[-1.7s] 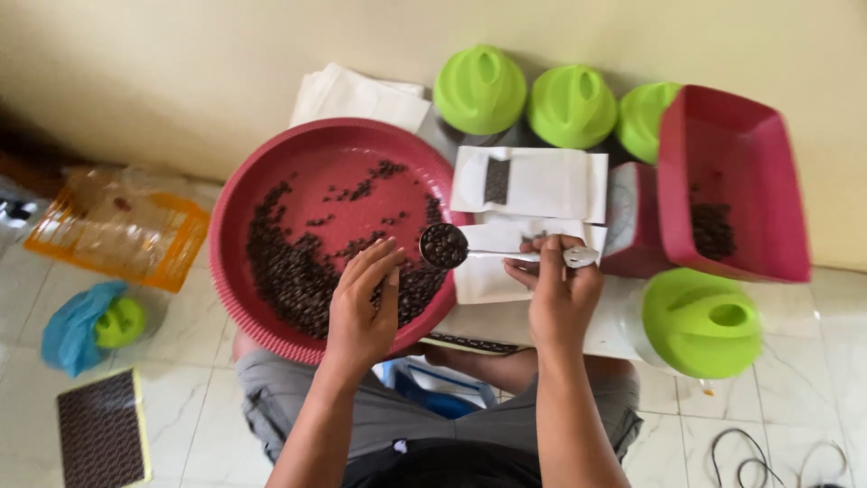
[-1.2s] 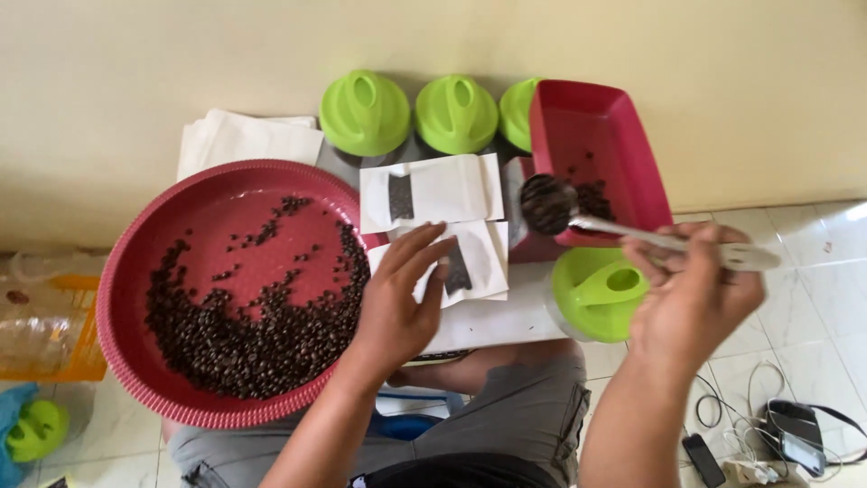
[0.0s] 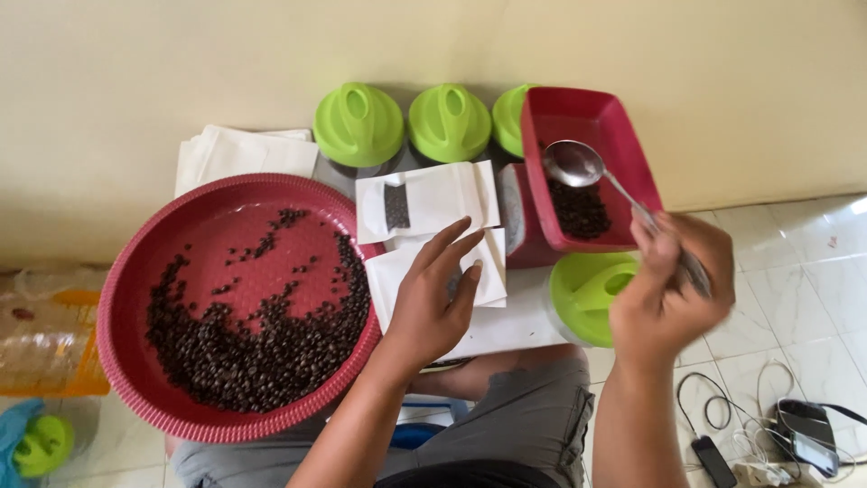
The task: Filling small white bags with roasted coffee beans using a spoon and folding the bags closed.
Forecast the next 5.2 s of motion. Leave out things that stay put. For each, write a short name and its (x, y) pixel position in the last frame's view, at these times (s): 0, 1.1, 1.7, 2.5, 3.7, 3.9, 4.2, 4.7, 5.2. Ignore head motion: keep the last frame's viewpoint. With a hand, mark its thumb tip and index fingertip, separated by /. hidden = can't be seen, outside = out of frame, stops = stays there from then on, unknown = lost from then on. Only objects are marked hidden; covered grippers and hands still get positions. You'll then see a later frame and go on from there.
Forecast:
metal spoon: (620, 190) (338, 246) (339, 320) (367, 300) (374, 305) (383, 294) (409, 280) (613, 225) (668, 185)
left hand: (475, 269)/(481, 232) (284, 333)/(284, 311) (261, 336)/(264, 314) (256, 339)/(257, 315) (257, 342)/(260, 318) (267, 338)/(268, 316) (318, 328)/(320, 304) (426, 285)/(434, 257) (484, 283)/(488, 245)
right hand: (672, 233)/(665, 218) (356, 268)/(340, 271) (358, 301)/(358, 314) (412, 275)/(402, 285) (410, 281)/(403, 286) (425, 270)/(418, 273) (465, 254)/(454, 256) (700, 217)/(682, 220) (728, 184)/(711, 187)

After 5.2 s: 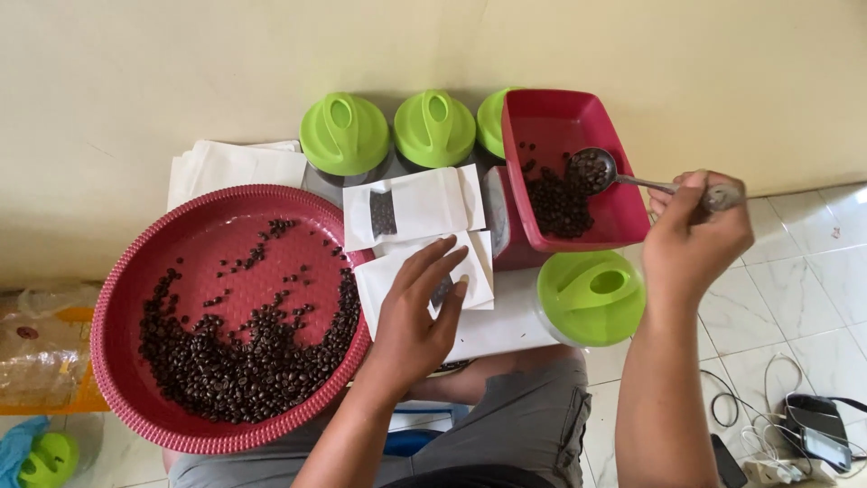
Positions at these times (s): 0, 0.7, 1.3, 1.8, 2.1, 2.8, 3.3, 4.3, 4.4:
metal spoon: (642, 182) (634, 164) (342, 264) (305, 339) (344, 310) (364, 299) (368, 300) (414, 278) (444, 268)
left hand: (462, 285)/(465, 248) (441, 287)/(444, 252) (221, 356)/(212, 342) (194, 366)/(185, 349) (190, 367)/(182, 350) (230, 355)/(226, 335) (233, 356)/(231, 336) (292, 332)/(294, 311) (313, 323)/(318, 301)
right hand: (699, 178)/(684, 182) (675, 196)/(664, 185) (333, 269)/(322, 268) (305, 331)/(300, 338) (359, 291)/(351, 298) (380, 279)/(375, 283) (385, 276)/(379, 280) (454, 252)/(442, 255) (496, 241)/(484, 243)

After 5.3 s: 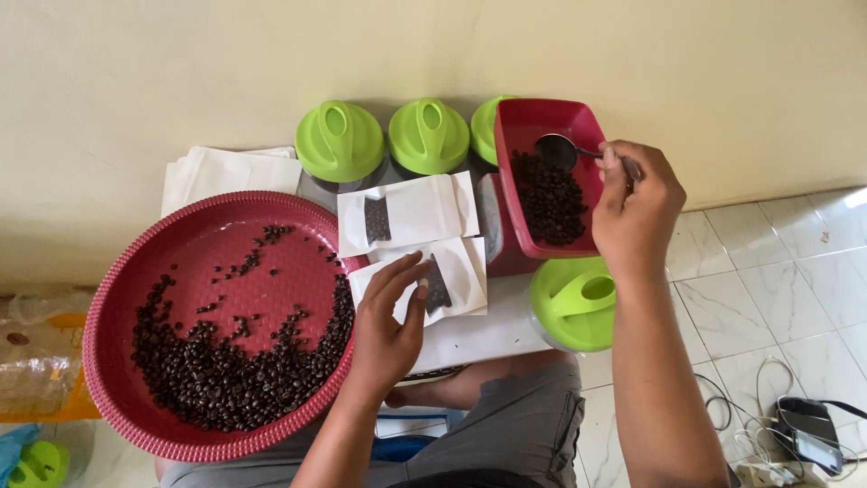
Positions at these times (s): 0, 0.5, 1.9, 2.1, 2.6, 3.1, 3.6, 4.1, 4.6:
metal spoon: (587, 153) (613, 161) (324, 339) stops
white paper pouch bag: (237, 172) (237, 172) (237, 172) (237, 172) (237, 172) (234, 169) (229, 167) (211, 159) (193, 85)
left hand: (423, 289)/(430, 264) (390, 291)/(396, 267) (286, 298)/(283, 275) (250, 231)/(233, 207) (195, 193)/(168, 179) (188, 191)/(172, 186) (186, 188)/(170, 187) (178, 191)/(167, 187) (155, 187)/(129, 173)
right hand: (618, 154)/(606, 151) (658, 203)/(651, 189) (356, 281)/(358, 279) (291, 240)/(293, 229) (235, 197)/(266, 186) (237, 193)/(267, 183) (238, 186)/(268, 185) (255, 170)/(262, 141) (248, 128)/(253, 132)

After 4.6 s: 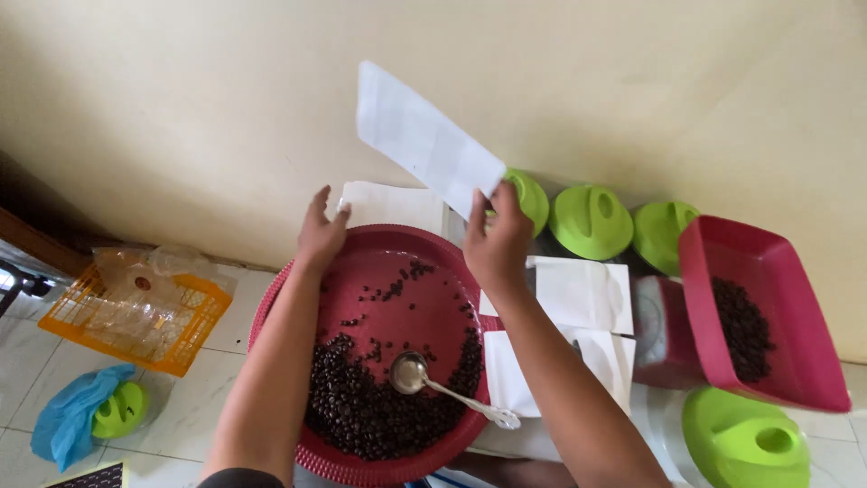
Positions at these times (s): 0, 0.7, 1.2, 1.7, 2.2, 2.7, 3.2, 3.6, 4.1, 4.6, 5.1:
white paper pouch bag: (428, 140) (466, 311) (512, 322) (468, 315) (480, 339) (491, 345) (473, 346) (467, 330) (437, 345) (464, 345) (462, 355)
left hand: (348, 208)/(327, 189) (395, 303)/(384, 278) (413, 321)/(424, 316) (434, 345)/(438, 355) (465, 373)/(441, 340) (475, 376)/(463, 343) (481, 382)/(479, 356) (496, 400)/(484, 350) (459, 383)/(438, 350) (470, 383)/(454, 346) (472, 394)/(448, 331)
right hand: (478, 191)/(478, 194) (514, 343)/(513, 336) (574, 327)/(566, 308) (492, 376)/(515, 327) (469, 418)/(466, 361) (480, 415)/(486, 362) (493, 407)/(481, 356) (499, 391)/(491, 356) (478, 400)/(464, 379) (481, 399)/(476, 363) (470, 410)/(466, 363)

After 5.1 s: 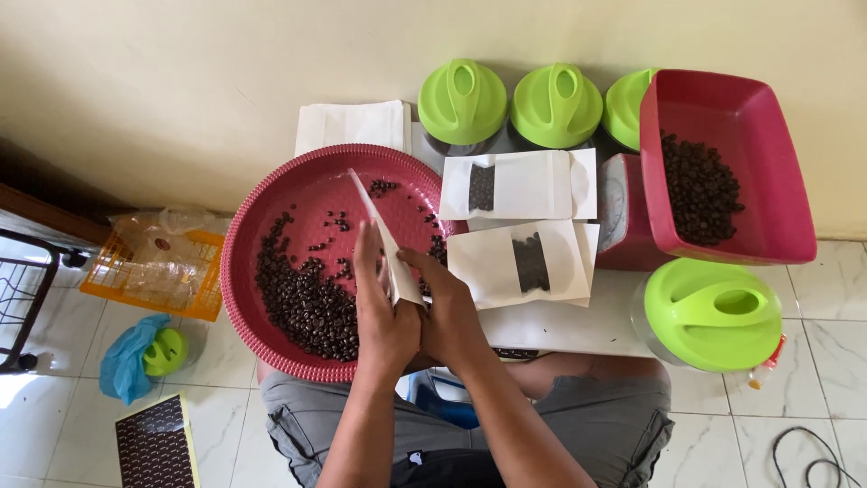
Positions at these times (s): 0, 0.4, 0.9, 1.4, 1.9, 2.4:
white paper pouch bag: (387, 244) (392, 246) (356, 287) (351, 289) (366, 278) (367, 265)
left hand: (404, 281)/(363, 219) (400, 297)/(387, 225) (302, 261)/(343, 226) (289, 257)/(296, 229) (369, 290)/(392, 255) (398, 292)/(399, 247)
right hand: (406, 296)/(397, 253) (424, 301)/(417, 245) (399, 328)/(371, 309) (399, 325)/(375, 310) (414, 319)/(385, 297) (420, 312)/(391, 297)

